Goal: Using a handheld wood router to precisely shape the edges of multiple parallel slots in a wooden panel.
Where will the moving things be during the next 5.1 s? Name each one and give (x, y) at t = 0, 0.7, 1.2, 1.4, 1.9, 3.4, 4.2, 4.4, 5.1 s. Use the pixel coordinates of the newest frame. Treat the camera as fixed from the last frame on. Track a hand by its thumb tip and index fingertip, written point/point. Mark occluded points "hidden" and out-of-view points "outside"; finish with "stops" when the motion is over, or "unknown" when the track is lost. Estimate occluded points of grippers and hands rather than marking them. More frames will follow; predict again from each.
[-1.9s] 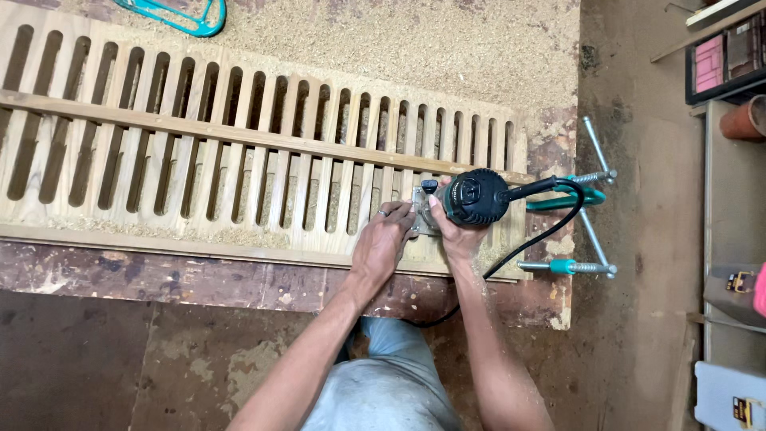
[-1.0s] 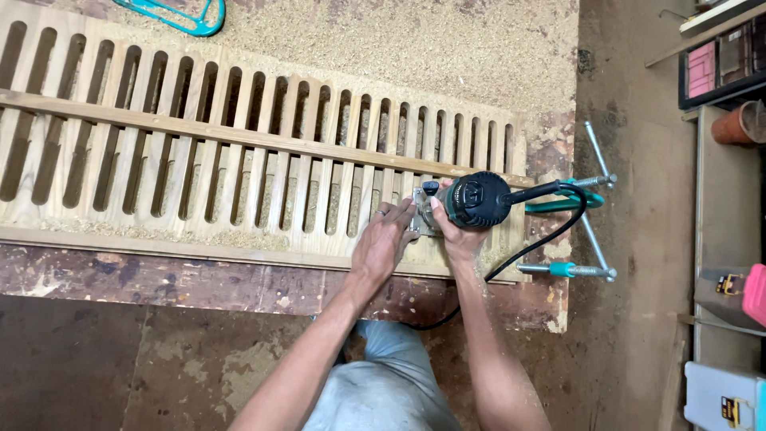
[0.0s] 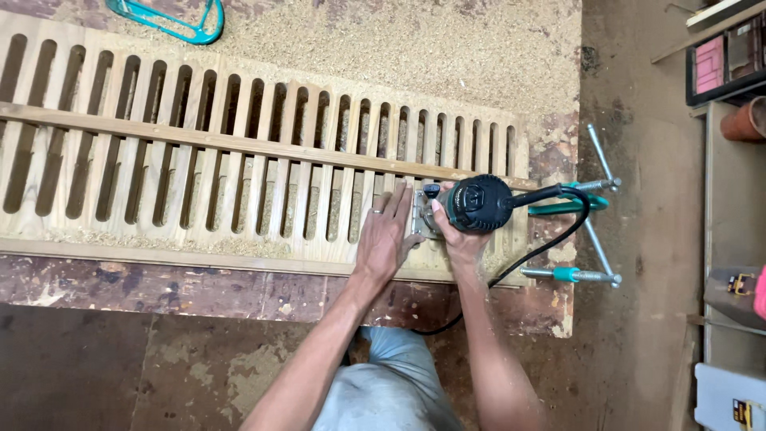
black and teal handheld wood router: (467, 207) (465, 199) (465, 200) (466, 208) (466, 194) (468, 191) (469, 194) (469, 201) (470, 203)
left hand: (423, 238)/(410, 191) (414, 235)/(409, 166) (418, 236)/(417, 172) (423, 239)/(420, 193) (419, 233)/(413, 165) (427, 287)/(417, 202) (428, 292)/(418, 209) (430, 295)/(418, 216) (432, 293)/(418, 215)
right hand: (424, 196)/(441, 187) (426, 189)/(444, 181) (425, 188)/(443, 179) (421, 194)/(442, 184) (430, 183)/(448, 173) (421, 184)/(453, 166) (431, 192)/(454, 172) (435, 198)/(454, 181) (435, 199)/(453, 185)

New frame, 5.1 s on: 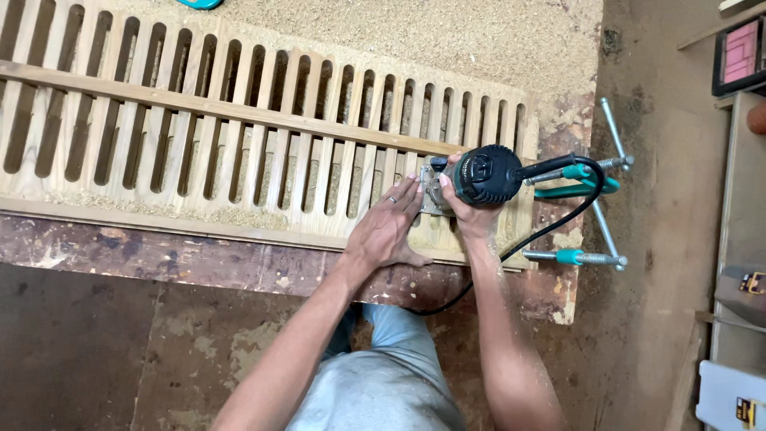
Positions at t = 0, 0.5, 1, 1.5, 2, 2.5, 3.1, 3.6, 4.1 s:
black and teal handheld wood router: (475, 180) (473, 195) (475, 186) (472, 200) (473, 199) (471, 207) (471, 207) (475, 189) (472, 201)
left hand: (432, 271)/(422, 191) (430, 270)/(421, 206) (433, 269)/(427, 172) (430, 273)/(426, 187) (431, 270)/(428, 179) (433, 269)/(425, 185) (433, 272)/(421, 186) (428, 273)/(444, 261) (396, 272)/(407, 195)
right hand: (439, 175)/(459, 160) (436, 190)/(453, 176) (435, 181)/(450, 169) (435, 196)/(450, 184) (432, 195)/(452, 180) (431, 201)/(448, 189) (431, 201)/(452, 187) (433, 182)/(455, 169) (433, 195)/(449, 183)

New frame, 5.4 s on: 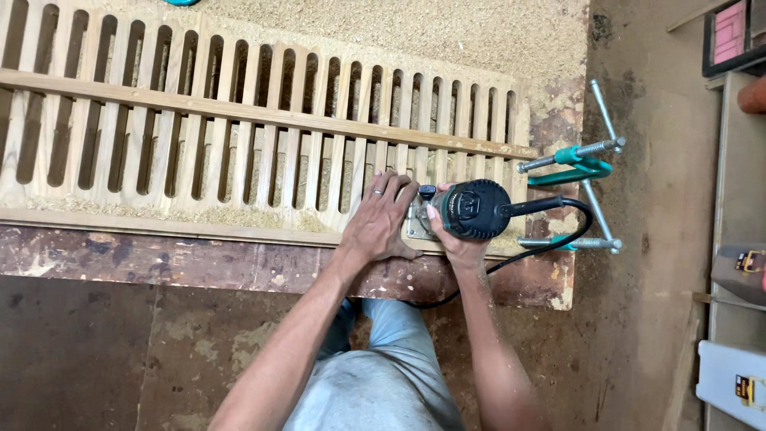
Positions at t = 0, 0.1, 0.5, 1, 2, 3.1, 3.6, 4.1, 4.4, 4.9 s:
black and teal handheld wood router: (464, 212) (463, 214) (465, 205) (465, 213) (460, 216) (459, 182) (461, 193) (462, 161) (461, 149) (460, 192)
left hand: (415, 267)/(417, 189) (418, 265)/(417, 190) (416, 263)/(416, 186) (416, 261)/(415, 191) (416, 261)/(411, 194) (422, 257)/(407, 172) (411, 249)/(406, 177) (410, 246)/(404, 176) (394, 235)/(405, 174) (409, 226)/(408, 189)
right hand: (427, 207)/(441, 196) (425, 209)/(440, 196) (426, 199)/(444, 186) (425, 207)/(441, 194) (423, 206)/(436, 194) (423, 176)/(443, 162) (422, 182)/(437, 170) (423, 156)/(449, 139) (427, 146)/(446, 129) (423, 183)/(439, 170)

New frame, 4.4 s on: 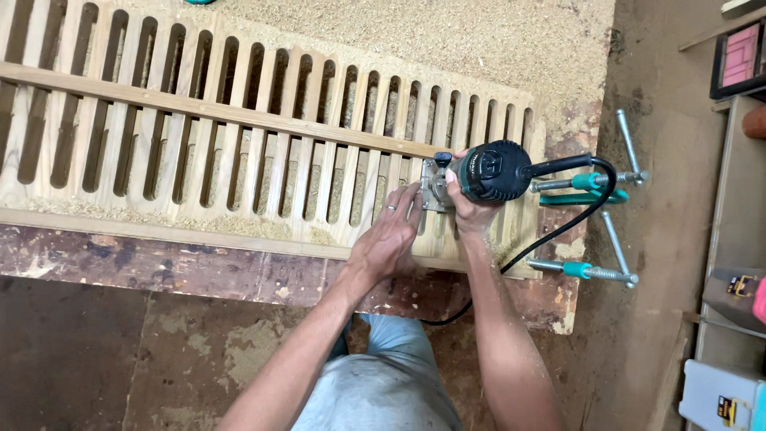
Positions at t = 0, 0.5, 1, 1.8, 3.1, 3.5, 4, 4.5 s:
black and teal handheld wood router: (481, 176) (475, 217) (481, 186) (485, 178) (481, 187) (477, 209) (471, 231) (480, 179)
left hand: (407, 258)/(421, 196) (421, 248)/(422, 210) (424, 219)/(425, 182) (433, 212)/(430, 177) (441, 260)/(433, 183) (417, 273)/(427, 191) (418, 270)/(426, 204) (433, 222)/(426, 185)
right hand: (446, 170)/(468, 155) (438, 205)/(456, 194) (442, 179)/(457, 167) (442, 180)/(467, 157) (435, 192)/(461, 167) (435, 213)/(453, 195) (435, 226)/(451, 212) (438, 177)/(463, 159)

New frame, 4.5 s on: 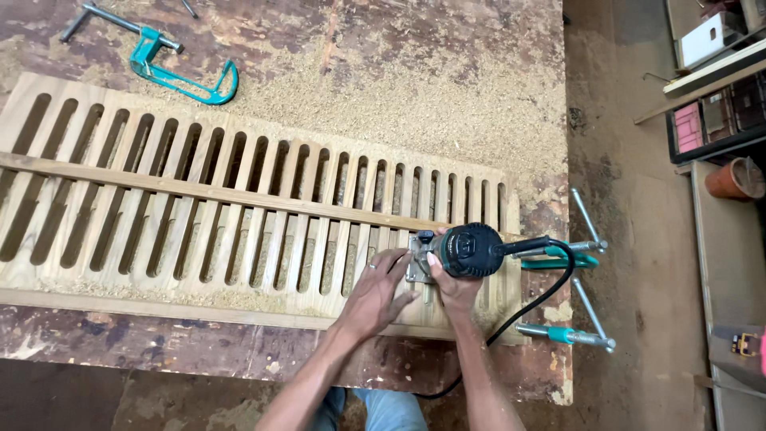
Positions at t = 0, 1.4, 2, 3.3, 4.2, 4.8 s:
black and teal handheld wood router: (461, 253) (460, 281) (457, 305) (456, 278) (454, 265) (455, 231)
left hand: (420, 294)/(413, 258) (428, 328)/(413, 275) (415, 320)/(410, 295) (420, 306)/(414, 280) (406, 305)/(405, 281) (415, 299)/(401, 282)
right hand: (422, 251)/(444, 235) (424, 286)/(444, 268) (422, 305)/(437, 298) (425, 281)/(433, 267) (426, 263)/(442, 261) (426, 226)/(435, 220)

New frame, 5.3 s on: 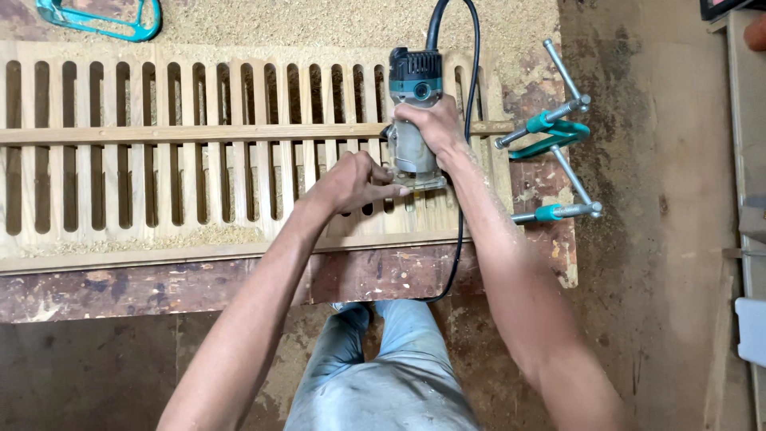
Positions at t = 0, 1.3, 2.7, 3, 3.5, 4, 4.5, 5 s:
black and teal handheld wood router: (415, 117) (461, 166) (458, 156) (457, 148) (459, 148) (443, 152) (456, 145) (454, 141)
left hand: (402, 200)/(391, 189) (421, 222)/(413, 193) (416, 205)/(409, 176) (415, 198)/(407, 168) (418, 195)/(409, 170) (414, 192)/(400, 166) (419, 189)/(408, 159) (420, 182)/(406, 154)
right hand: (387, 114)/(401, 104) (424, 172)/(436, 156) (422, 158)/(433, 143) (423, 151)/(430, 137) (423, 150)/(432, 136) (415, 161)/(417, 141) (417, 152)/(434, 131) (418, 150)/(439, 128)

